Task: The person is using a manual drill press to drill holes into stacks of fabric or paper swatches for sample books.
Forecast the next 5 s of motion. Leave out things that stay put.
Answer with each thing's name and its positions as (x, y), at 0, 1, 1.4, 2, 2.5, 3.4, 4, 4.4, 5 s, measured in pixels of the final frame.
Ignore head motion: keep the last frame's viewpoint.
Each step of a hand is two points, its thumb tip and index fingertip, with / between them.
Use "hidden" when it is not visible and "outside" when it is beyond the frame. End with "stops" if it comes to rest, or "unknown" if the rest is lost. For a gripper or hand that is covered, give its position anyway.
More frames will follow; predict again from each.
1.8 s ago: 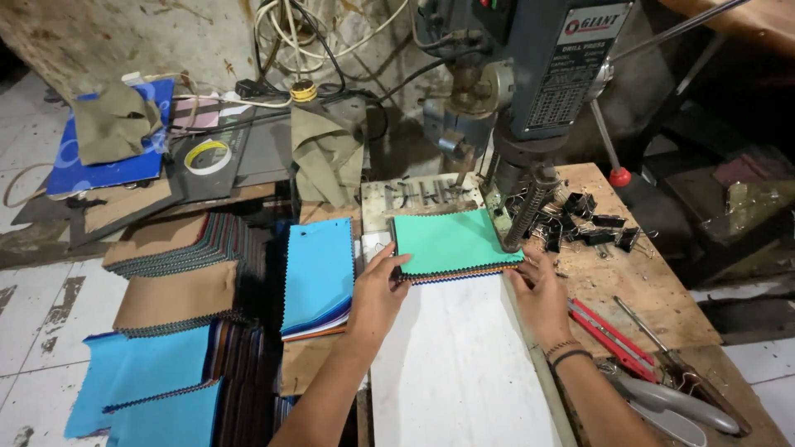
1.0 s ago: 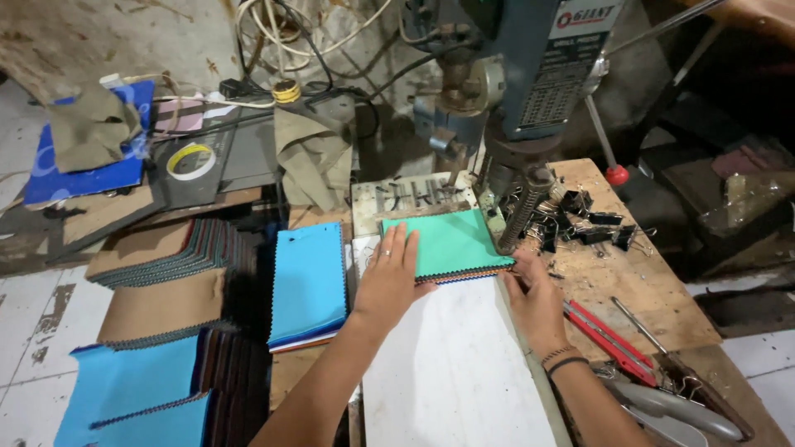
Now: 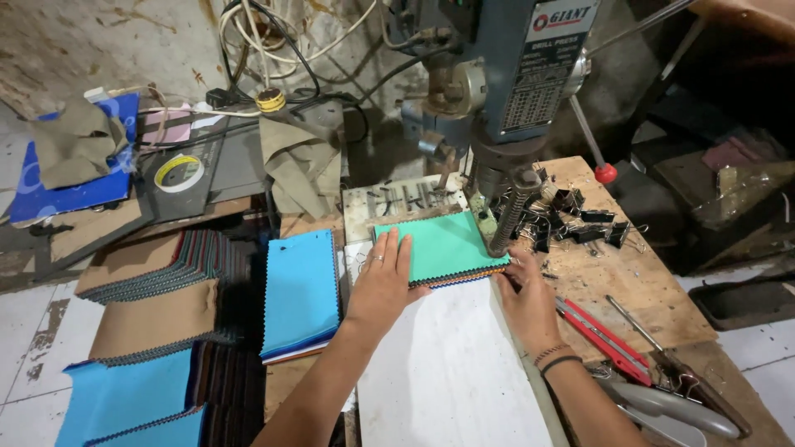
drill press feed lever with red knobs: (579, 68) (595, 73) (599, 75) (596, 72) (590, 75) stops

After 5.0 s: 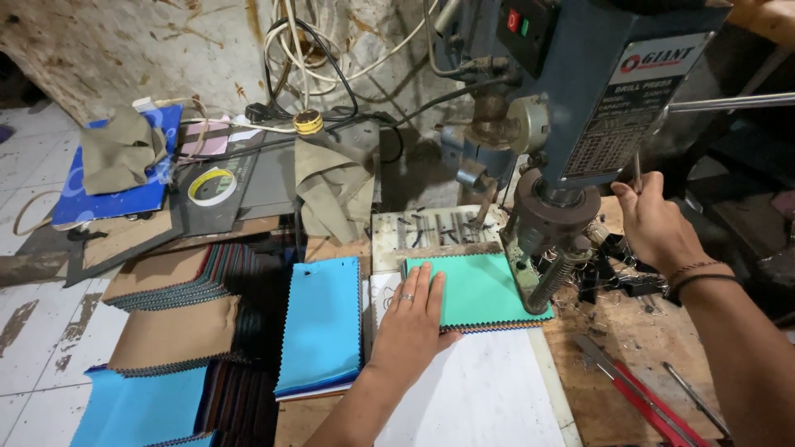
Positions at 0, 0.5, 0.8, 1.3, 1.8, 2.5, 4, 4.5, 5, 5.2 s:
green-topped fabric swatch stack: (478, 289) (478, 290) (457, 274) (457, 274) (457, 274) (481, 293) stops
drill press feed lever with red knobs: (656, 122) (657, 118) (650, 115) (658, 108) (671, 104) (659, 117) (665, 122) stops
left hand: (460, 334)/(439, 274) (462, 340)/(442, 274) (526, 267)/(536, 242) (679, 174)/(767, 85) (673, 174)/(775, 84) (491, 306)/(483, 277) (475, 309)/(465, 276) stops
right hand: (622, 186)/(629, 195) (622, 185)/(630, 195) (619, 186)/(627, 197) (621, 226)/(616, 206) outside/(793, 8) (747, 103)/(743, 156) (733, 122)/(741, 167) (733, 127)/(742, 172) (705, 144)/(737, 183) (704, 146)/(729, 183)

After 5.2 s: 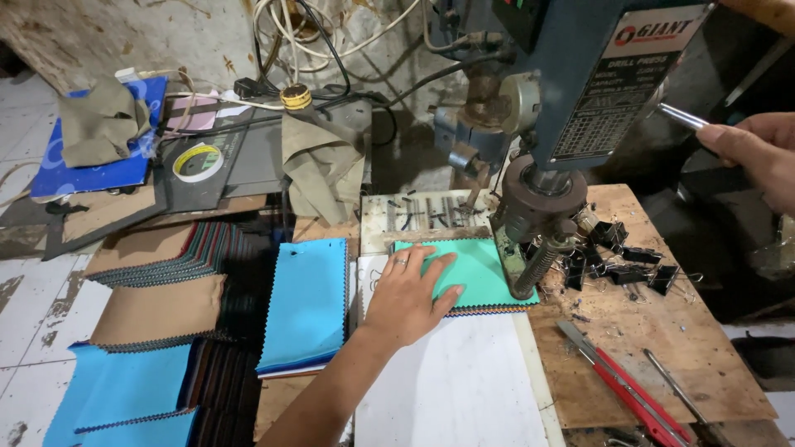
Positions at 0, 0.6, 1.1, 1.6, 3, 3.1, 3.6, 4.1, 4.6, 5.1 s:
right hand: (698, 129)/(719, 168) (697, 133)/(716, 173) (694, 138)/(710, 176) (693, 139)/(708, 178) (692, 141)/(696, 183) (691, 142)/(695, 183) (688, 146)/(691, 185) (684, 149)/(684, 185) (663, 164)/(683, 194) (663, 161)/(676, 195)

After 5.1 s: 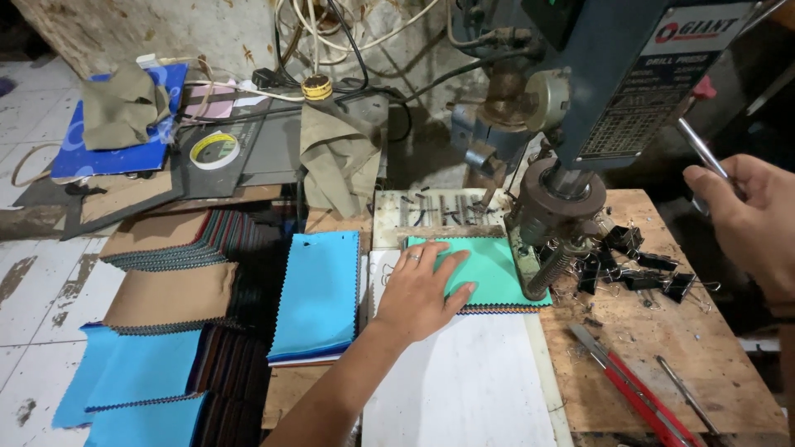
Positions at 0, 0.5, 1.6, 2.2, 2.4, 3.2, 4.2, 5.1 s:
right hand: (690, 166)/(702, 201) (688, 168)/(705, 208) (690, 173)/(730, 217) (687, 171)/(728, 218) (686, 171)/(726, 219) (682, 170)/(708, 218) (678, 169)/(699, 217) (675, 170)/(697, 216)

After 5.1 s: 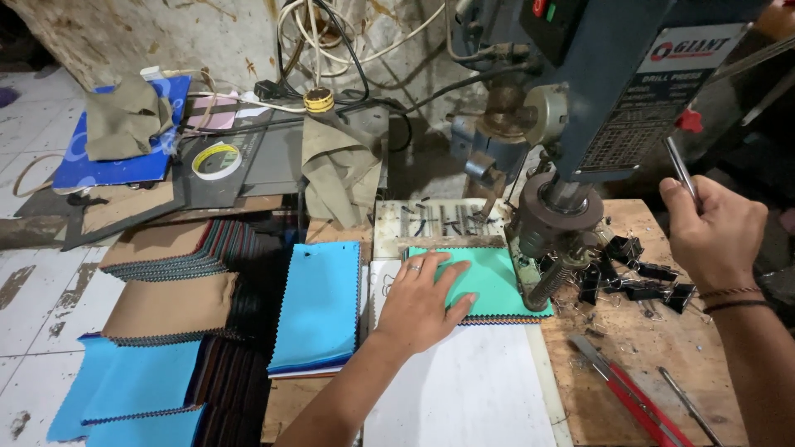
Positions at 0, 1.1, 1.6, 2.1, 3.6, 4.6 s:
right hand: (670, 180)/(692, 226) (667, 180)/(690, 225) (665, 180)/(686, 224) (660, 185)/(682, 230) (657, 178)/(680, 222) (651, 174)/(678, 212)

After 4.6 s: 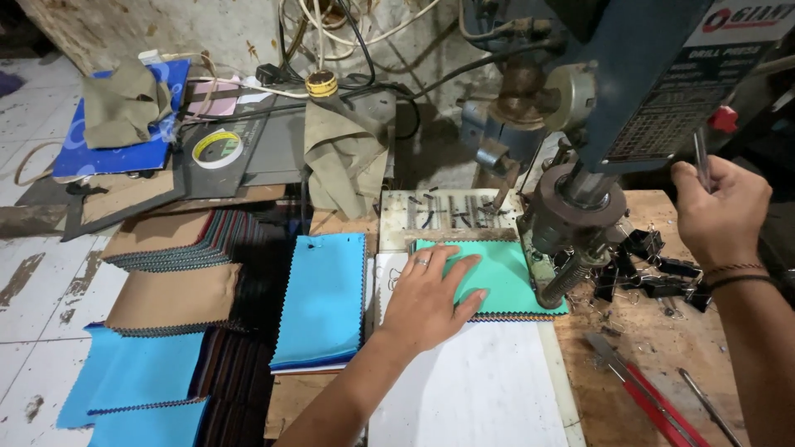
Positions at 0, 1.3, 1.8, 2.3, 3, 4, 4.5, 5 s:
green-topped fabric swatch stack: (489, 278) (489, 280) (486, 271) (491, 270) (485, 272) outside outside outside
drill press feed lever with red knobs: (699, 129) (695, 145) (702, 119) (708, 96) (739, 84) stops
screwdriver with dark brown handle: (734, 437) (734, 437) (734, 437) (734, 437) outside outside outside outside
left hand: (482, 291)/(475, 257) (483, 291)/(476, 257) (477, 287)/(472, 252) (483, 283)/(474, 249) (454, 306)/(479, 277) (550, 443)/(492, 391) outside/(528, 396) outside/(548, 415)
right hand: (681, 163)/(710, 206) (680, 160)/(693, 195) unknown

